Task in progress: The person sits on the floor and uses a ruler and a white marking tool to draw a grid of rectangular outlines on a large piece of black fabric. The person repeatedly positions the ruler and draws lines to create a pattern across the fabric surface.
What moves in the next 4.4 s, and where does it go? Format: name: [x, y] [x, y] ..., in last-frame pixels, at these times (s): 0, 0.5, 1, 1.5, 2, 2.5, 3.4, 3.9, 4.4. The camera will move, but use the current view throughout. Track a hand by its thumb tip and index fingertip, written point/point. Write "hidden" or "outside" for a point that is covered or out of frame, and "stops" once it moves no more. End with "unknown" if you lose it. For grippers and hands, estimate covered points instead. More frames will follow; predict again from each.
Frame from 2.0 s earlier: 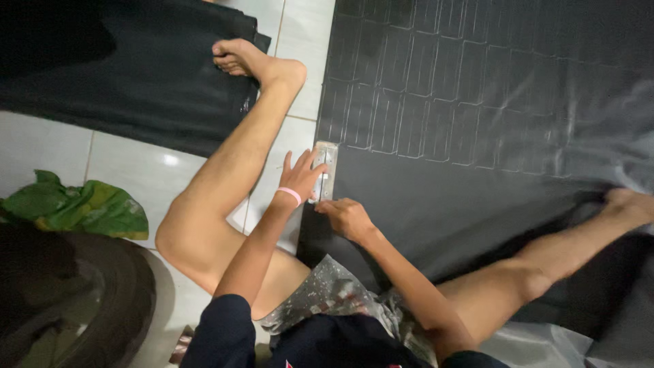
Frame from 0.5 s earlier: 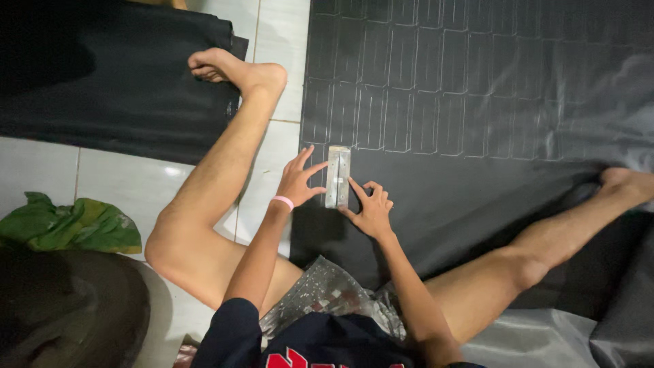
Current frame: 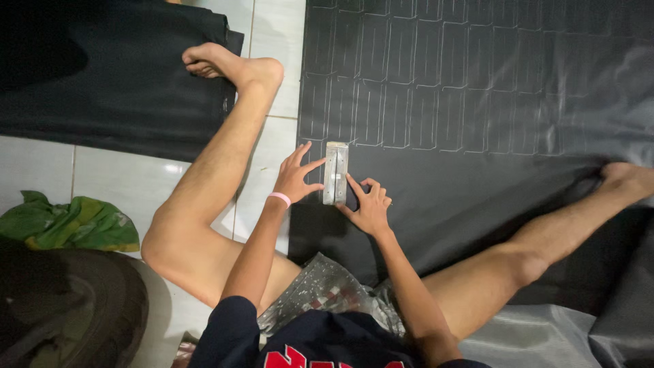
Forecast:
slotted metal ruler template: [335, 174] [335, 174] [337, 174] [338, 172] [339, 173] [337, 176] [351, 177] [368, 178] [367, 177]
small white marking tool: hidden hidden [369, 171] [321, 194] [358, 139] [331, 211] [371, 181] hidden hidden
left hand: [322, 189]/[326, 161] [321, 189]/[326, 161] [343, 183]/[339, 165] [346, 193]/[348, 168] [349, 183]/[349, 175] [328, 189]/[339, 175] [340, 199]/[345, 163] [349, 191]/[353, 162] [352, 194]/[356, 165]
right hand: [337, 207]/[349, 178] [337, 208]/[348, 178] [367, 176]/[375, 168] [324, 194]/[324, 194] [367, 143]/[363, 138] [347, 219]/[334, 210] [384, 188]/[377, 186] [370, 213]/[381, 186] [370, 211]/[380, 184]

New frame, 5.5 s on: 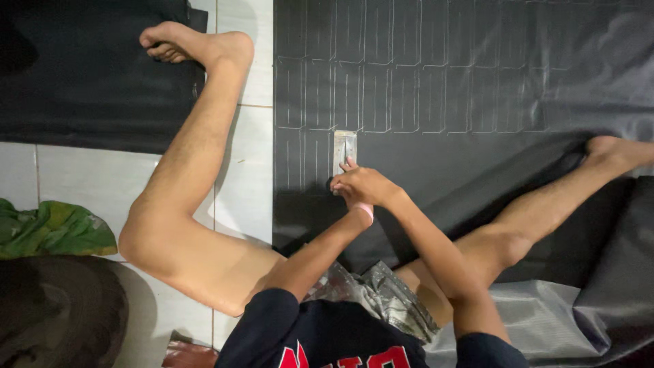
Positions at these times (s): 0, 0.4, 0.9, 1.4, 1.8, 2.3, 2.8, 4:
slotted metal ruler template: [345, 163] [346, 165] [343, 161] [344, 166] [338, 169] [368, 174] [365, 167] [367, 163]
small white marking tool: [332, 186] [338, 150] [361, 148] [357, 198] [345, 167] [397, 186] hidden [362, 169]
left hand: [340, 184]/[351, 160] [339, 187]/[352, 167] [344, 170]/[347, 157] [335, 192]/[343, 166] [331, 195]/[330, 156] [360, 200]/[358, 163] [352, 189]/[353, 155] [363, 185]/[372, 165]
right hand: [338, 188]/[334, 186] [348, 154]/[341, 151] [371, 160]/[364, 147] [370, 202]/[363, 197] [351, 175]/[345, 169] [396, 185]/[396, 182] [367, 199]/[378, 169] [374, 175]/[369, 170]

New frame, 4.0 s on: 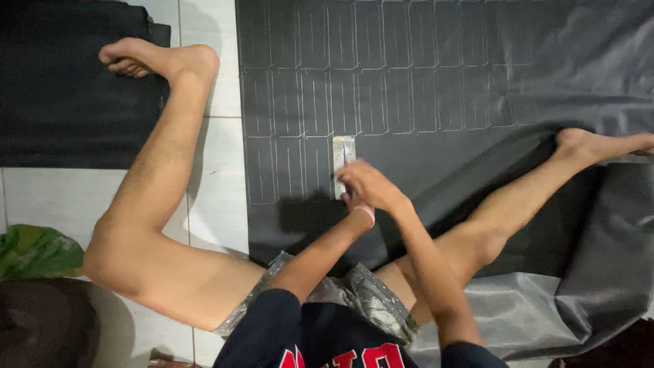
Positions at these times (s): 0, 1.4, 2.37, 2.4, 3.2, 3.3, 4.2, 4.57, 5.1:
slotted metal ruler template: [344, 167] [345, 167] [334, 184] [340, 186] [378, 177] [378, 177] [373, 172] stops
small white marking tool: [338, 175] [356, 199] [416, 187] [414, 187] hidden hidden hidden [367, 193] [366, 184]
left hand: [343, 189]/[350, 168] [339, 192]/[349, 168] [344, 166]/[329, 172] [345, 167]/[332, 175] [366, 201]/[364, 170] [367, 202]/[364, 169] [368, 196]/[377, 175] [371, 195]/[375, 181] [369, 198]/[373, 186]
right hand: [350, 180]/[345, 175] [368, 201]/[359, 198] [419, 188]/[417, 184] [417, 189]/[417, 183] [389, 203]/[392, 174] [388, 202]/[391, 173] [408, 160]/[406, 154] [374, 196]/[373, 194] [370, 182]/[367, 184]

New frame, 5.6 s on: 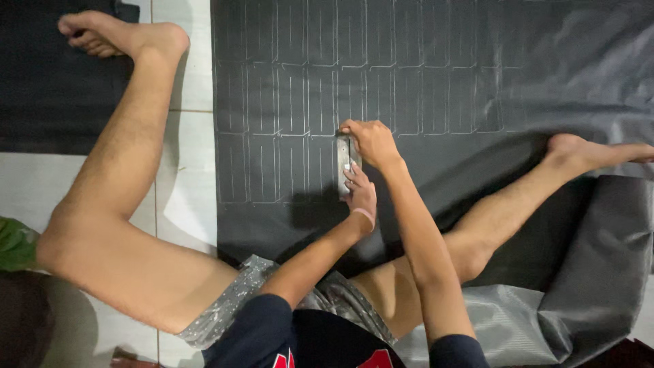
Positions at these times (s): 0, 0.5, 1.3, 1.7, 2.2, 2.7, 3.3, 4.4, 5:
small white marking tool: [342, 129] [361, 188] [351, 157] [377, 170] hidden hidden hidden [350, 192] [376, 155]
left hand: [341, 191]/[352, 171] [334, 189]/[345, 171] [335, 195]/[332, 152] [344, 198]/[340, 156] [342, 190]/[341, 160] [343, 194]/[343, 163] [346, 199]/[343, 165] [354, 191]/[360, 173] [364, 177]/[367, 169]
right hand: [351, 134]/[344, 130] [370, 198]/[363, 189] [363, 166]/[353, 156] [388, 176]/[383, 170] [362, 205]/[372, 169] [358, 204]/[370, 169] [356, 205]/[368, 170] [354, 185]/[353, 184] [385, 167]/[379, 157]

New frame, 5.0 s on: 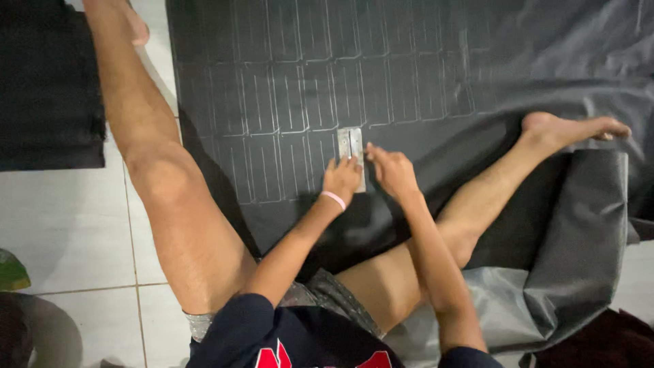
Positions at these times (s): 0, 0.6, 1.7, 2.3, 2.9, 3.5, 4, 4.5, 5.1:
slotted metal ruler template: [350, 159] [350, 158] [363, 163] [362, 162] [363, 157] [370, 159] [366, 158] [368, 164] [364, 166]
small white marking tool: [367, 150] [377, 180] hidden hidden hidden [364, 181] [386, 127] [375, 199] [376, 156]
left hand: [356, 175]/[358, 167] [344, 185]/[351, 160] [350, 178]/[344, 148] [351, 189]/[350, 155] [373, 179]/[368, 159] [371, 187]/[371, 173] [382, 177]/[376, 169] [361, 185]/[366, 176] [358, 191]/[356, 152]
right hand: [375, 162]/[370, 152] [386, 186]/[378, 183] [365, 192]/[377, 155] [363, 191]/[375, 156] [387, 158]/[399, 143] [368, 179]/[366, 179] [392, 127]/[387, 124] [392, 206]/[381, 199] [377, 165]/[373, 160]

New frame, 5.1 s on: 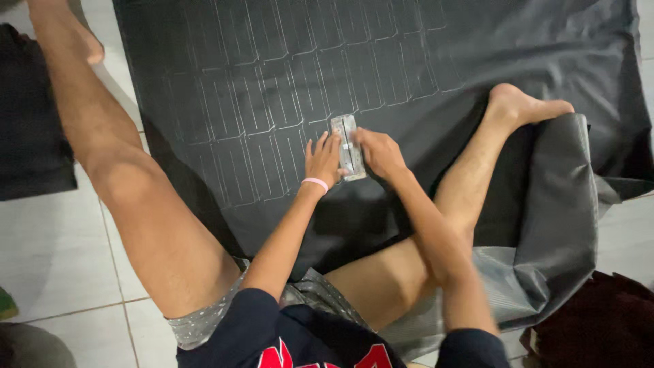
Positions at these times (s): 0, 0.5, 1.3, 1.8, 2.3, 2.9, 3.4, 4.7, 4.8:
slotted metal ruler template: [348, 147] [357, 144] [304, 172] [309, 207] [291, 216] [291, 198] [293, 208] [291, 214] [292, 215]
left hand: [346, 174]/[337, 134] [362, 172]/[352, 140] [322, 213]/[313, 186] [323, 237]/[315, 214] [298, 246]/[297, 223] [301, 232]/[299, 212] [283, 208]/[266, 192] [284, 241]/[279, 211] [284, 241]/[278, 212]
right hand: [358, 143]/[353, 139] [457, 183]/[461, 186] [399, 279]/[422, 275] [510, 114]/[520, 140] [454, 117]/[483, 134] [437, 220]/[462, 223] [438, 269]/[445, 264] [299, 248]/[304, 214] [299, 248]/[305, 214]

